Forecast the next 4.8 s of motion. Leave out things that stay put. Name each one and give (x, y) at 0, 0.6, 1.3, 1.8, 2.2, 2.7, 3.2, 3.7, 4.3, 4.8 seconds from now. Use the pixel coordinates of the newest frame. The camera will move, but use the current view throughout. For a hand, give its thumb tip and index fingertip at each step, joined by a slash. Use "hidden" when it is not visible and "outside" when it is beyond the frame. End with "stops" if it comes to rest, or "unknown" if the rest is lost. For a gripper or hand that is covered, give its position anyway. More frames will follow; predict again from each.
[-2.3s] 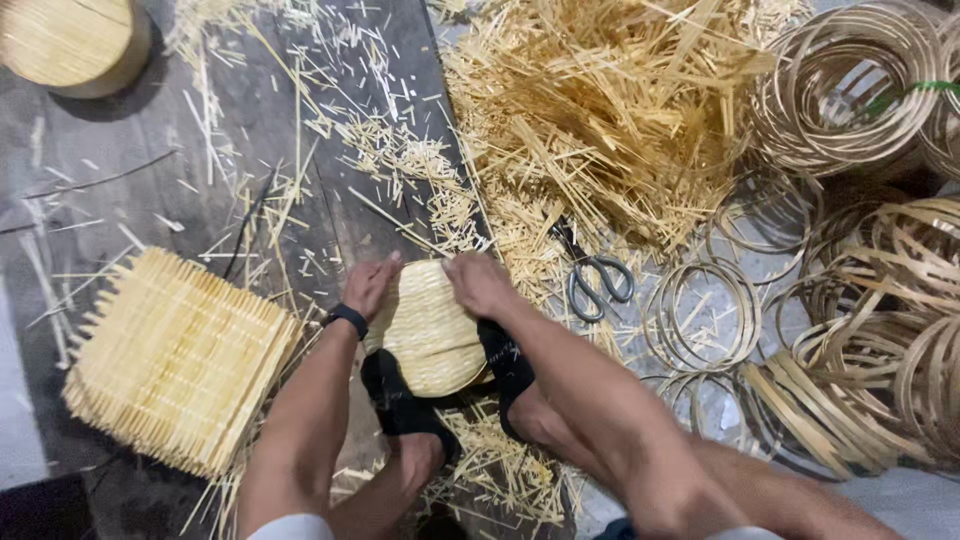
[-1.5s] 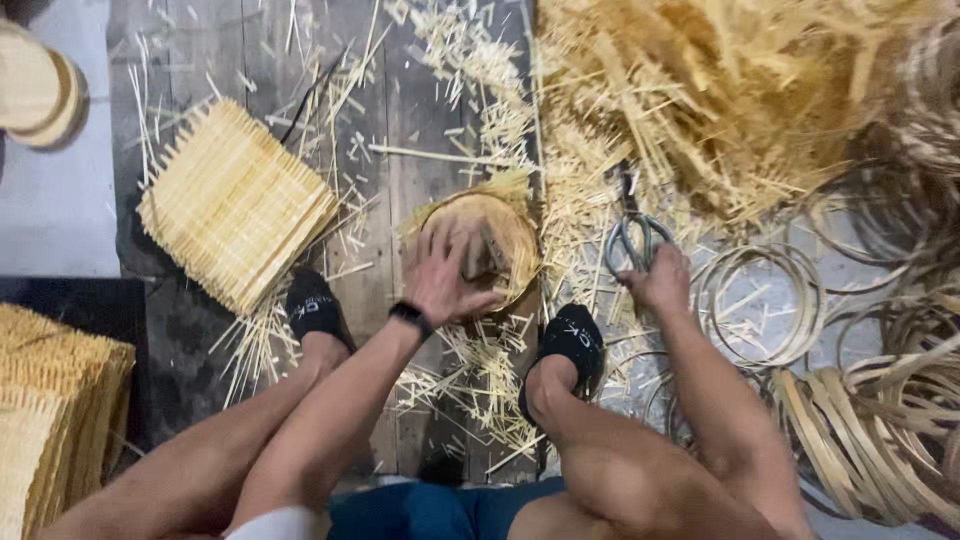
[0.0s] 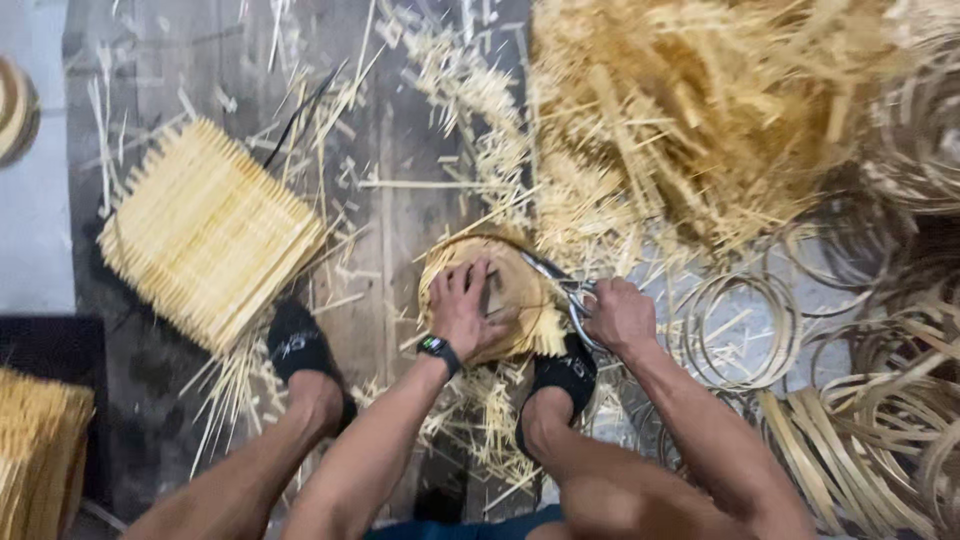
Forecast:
large metal scissors: (570, 291) (551, 270) (559, 267) (540, 260) (547, 267) (551, 268) (551, 264) (545, 267) (560, 270) (543, 265)
left hand: (512, 327)/(486, 258) (486, 333)/(495, 263) (489, 315)/(502, 271) (511, 320)/(493, 267) (493, 333)/(503, 283) (499, 341)/(505, 269) (492, 336)/(485, 266) (506, 324)/(481, 253) (516, 317)/(480, 254) (505, 332)/(505, 270)
right hand: (582, 303)/(600, 291) (567, 292)/(590, 264) (568, 285)/(590, 269) (575, 283)/(588, 263) (561, 280)/(582, 262) (566, 287)/(582, 265) (565, 276)/(580, 257) (563, 284)/(582, 260) (568, 278)/(585, 265) (564, 290)/(594, 286)

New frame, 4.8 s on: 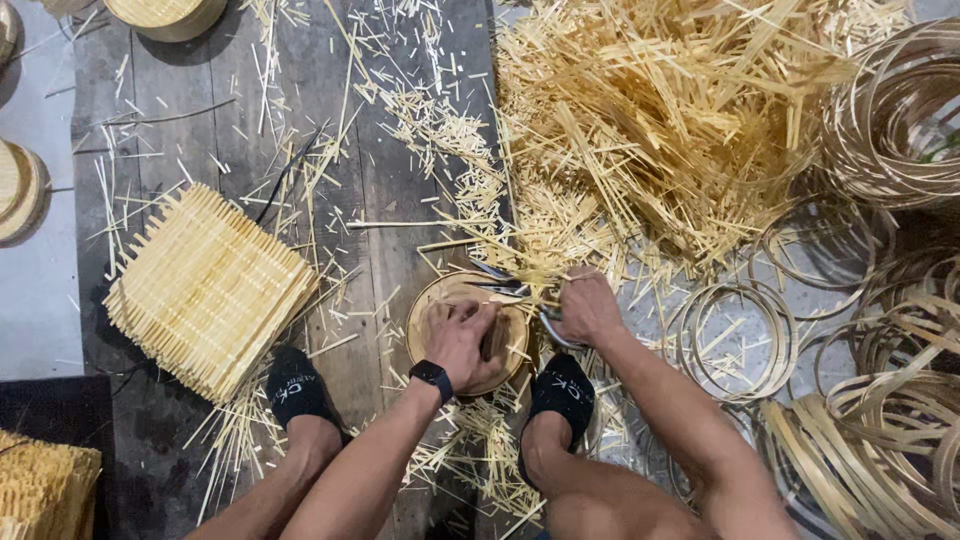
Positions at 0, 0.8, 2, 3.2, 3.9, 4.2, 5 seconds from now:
large metal scissors: (531, 293) (609, 264) (606, 279) stops
round wooden mold with handle: (468, 332) (466, 335) (482, 349) (492, 304) (498, 304) (523, 330) (475, 312)
round woven bamboo tray: (468, 332) (466, 335) (481, 347) (481, 298) (484, 289) (433, 295) hidden
left hand: (496, 362)/(492, 300) (472, 294)/(463, 269) (436, 321)/(428, 316) (476, 328)/(460, 297) (448, 284)/(453, 274) (383, 301)/(388, 290) (417, 287)/(417, 281)
right hand: (554, 315)/(584, 310) (593, 299)/(624, 309) (526, 342)/(545, 353) (494, 329)/(504, 303) (508, 328)/(528, 302) (568, 335)/(550, 298) (522, 310)/(510, 311)

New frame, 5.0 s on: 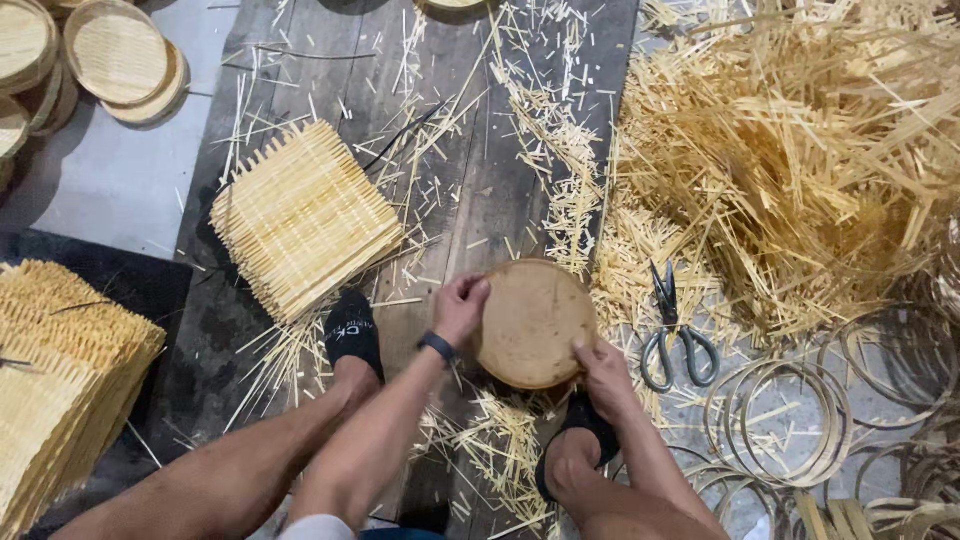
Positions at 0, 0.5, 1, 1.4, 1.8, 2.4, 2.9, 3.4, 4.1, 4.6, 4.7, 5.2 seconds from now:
round wooden mold with handle: (531, 324) (513, 313) (518, 306) hidden hidden hidden hidden hidden hidden hidden hidden hidden
woven bamboo mat: (306, 219) (305, 205) (302, 209) (498, 264) (519, 314) (495, 322) (520, 324) stops
thin bamboo hoop: hidden hidden hidden hidden hidden (788, 435) (792, 416) (636, 309) (552, 260) (523, 280) (516, 301) (520, 314)
left hand: (486, 283)/(486, 277) (333, 264)/(317, 251) (289, 237)/(292, 226) (439, 329)/(449, 326) (459, 310)/(442, 298) (430, 325)/(425, 312) (459, 285)/(437, 251) (509, 300)/(539, 314) (437, 253)/(445, 289) (437, 270)/(443, 261) (452, 277)/(450, 269) (459, 305)/(452, 298)
right hand: (581, 336)/(566, 334) (566, 338)/(555, 346) (592, 350)/(575, 353) (616, 320)/(597, 316) (581, 332)/(589, 327) (708, 401)/(734, 401) (788, 454)/(791, 446) (769, 241)/(758, 256) (695, 264)/(650, 288) (606, 296)/(609, 290) (591, 305)/(596, 302) (588, 316)/(595, 308)

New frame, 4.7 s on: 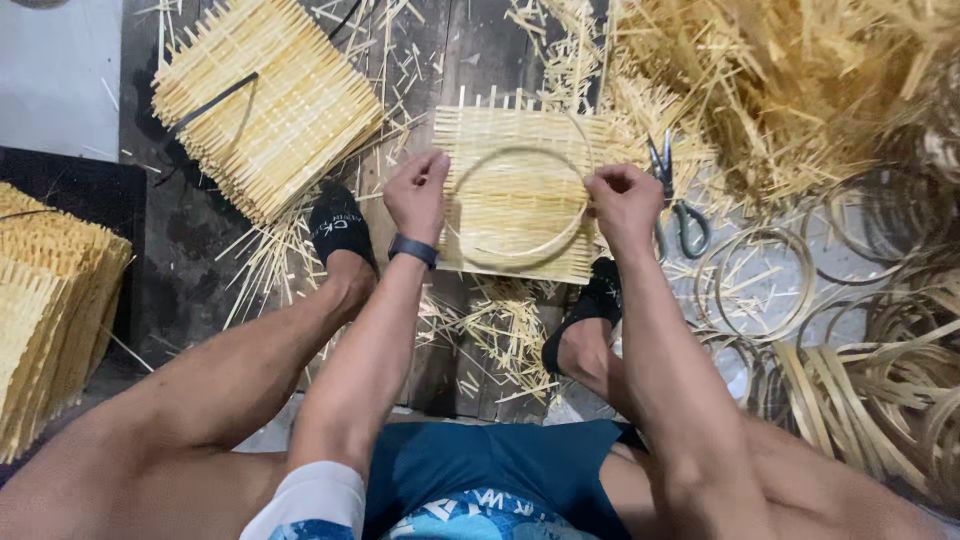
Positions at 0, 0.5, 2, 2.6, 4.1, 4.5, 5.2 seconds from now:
large metal scissors: (669, 202) (669, 202) (669, 202) (669, 202) (669, 202) (652, 214) (579, 231)
round wooden mold with handle: hidden hidden hidden hidden (516, 207) (496, 225) (507, 210)
woven bamboo mat: (521, 191) (521, 191) (527, 184) (520, 206) (557, 232) (525, 217) (520, 196)
thin bamboo hoop: (511, 180) (514, 199) (526, 206) (510, 221) (530, 220) (509, 222) (511, 205)
left hand: (442, 156)/(439, 148) (450, 192)/(441, 186) (522, 132)/(523, 134) (514, 141)/(511, 150) (491, 255)/(497, 217) (503, 258)/(469, 196) (533, 243)/(524, 169)
right hand: (589, 178)/(594, 175) (585, 193)/(591, 185) (477, 275)/(489, 215) (543, 154)/(540, 160) (691, 263)/(694, 266) (639, 250)/(675, 226) (563, 245)/(572, 273)

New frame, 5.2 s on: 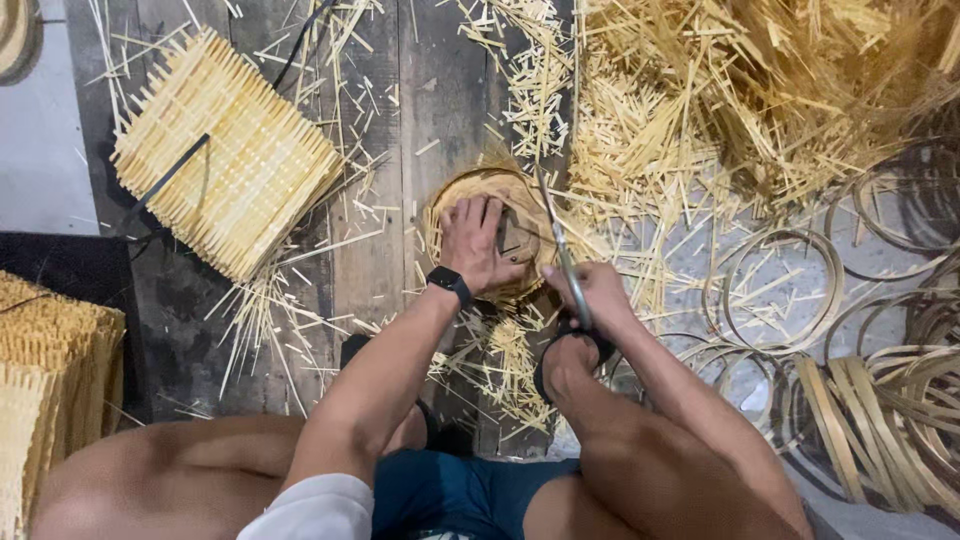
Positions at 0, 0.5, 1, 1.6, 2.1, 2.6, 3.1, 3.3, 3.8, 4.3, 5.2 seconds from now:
large metal scissors: (564, 258) (593, 237) (598, 227) (577, 211) (594, 211) (575, 210) (584, 210) (586, 211) (593, 215) (569, 208) (585, 210)
round wooden mold with handle: (492, 229) (498, 230) (501, 233) (503, 240) (502, 237) (505, 248) (497, 233) (503, 237) (504, 239) (498, 244) (496, 250)
woven bamboo mat: (492, 229) (501, 230) (504, 235) (503, 243) (502, 240) (503, 248) (494, 233) (500, 237) (503, 237) (498, 241) (496, 250)
thin bamboo hoop: (492, 229) (498, 230) (501, 233) (503, 240) (502, 237) (505, 248) (497, 233) (503, 237) (504, 239) (498, 244) (496, 250)
left hand: (520, 267)/(501, 191) (540, 255)/(490, 187) (526, 272)/(505, 190) (496, 292)/(534, 223) (527, 282)/(530, 219) (488, 309)/(542, 252) (534, 266)/(480, 200) (530, 272)/(490, 196) (507, 287)/(511, 207) (534, 264)/(504, 198) (503, 299)/(529, 241)
right hand: (549, 273)/(563, 299) (604, 262)/(634, 245) (609, 233)/(626, 226) (622, 244)/(633, 237) (610, 226)/(628, 216) (595, 233)/(626, 209) (598, 237)/(625, 212) (610, 228)/(626, 214) (597, 229)/(625, 214) (598, 228)/(618, 207) (599, 227)/(618, 215)

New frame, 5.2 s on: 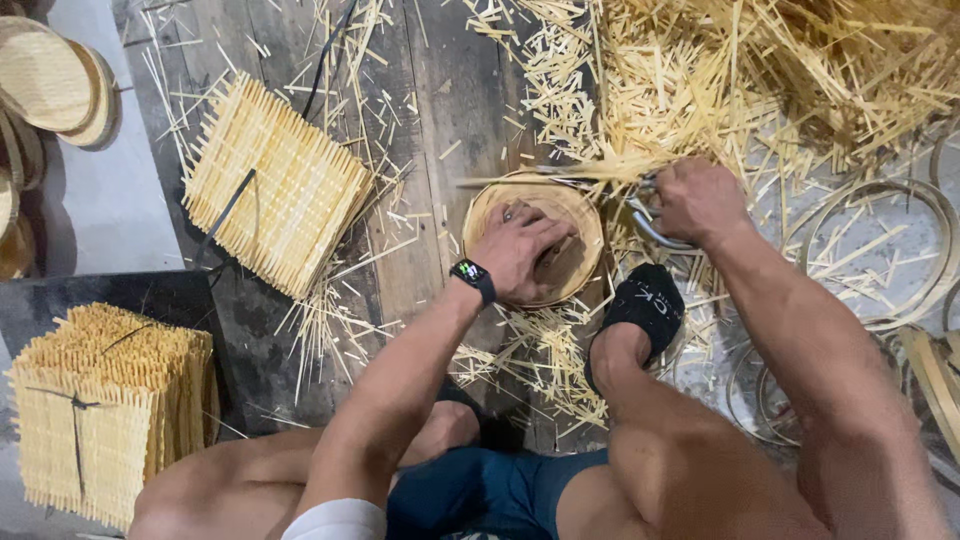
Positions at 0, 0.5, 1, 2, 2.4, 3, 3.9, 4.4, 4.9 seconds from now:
large metal scissors: (630, 185) (653, 166) (706, 276) (705, 176) stops
round wooden mold with handle: (534, 240) (529, 241) (532, 248) (548, 260) (548, 258) (547, 248) (544, 225) (568, 203) (585, 183)
woven bamboo mat: (534, 240) (529, 241) (532, 248) (549, 257) (548, 256) (547, 248) (544, 225) (554, 190) (572, 160)
thin bamboo hoop: (534, 240) (529, 241) (532, 248) (549, 257) (548, 256) (547, 248) (544, 225) (555, 191) (574, 161)
left hand: (547, 290)/(569, 226) (540, 292)/(566, 262) (547, 243)/(502, 182) (562, 187)/(555, 184) (546, 167)/(537, 160) (493, 215)/(485, 211) (525, 278)/(521, 267) (518, 241)/(507, 200) (548, 153)/(547, 142)
right hand: (649, 201)/(670, 185) (679, 194)/(694, 184) (705, 296)/(736, 289) (599, 238)/(608, 235) (602, 243)/(610, 244) (612, 250)/(611, 254) (595, 264)/(590, 267) (592, 271)/(674, 162) (562, 246)/(621, 171)

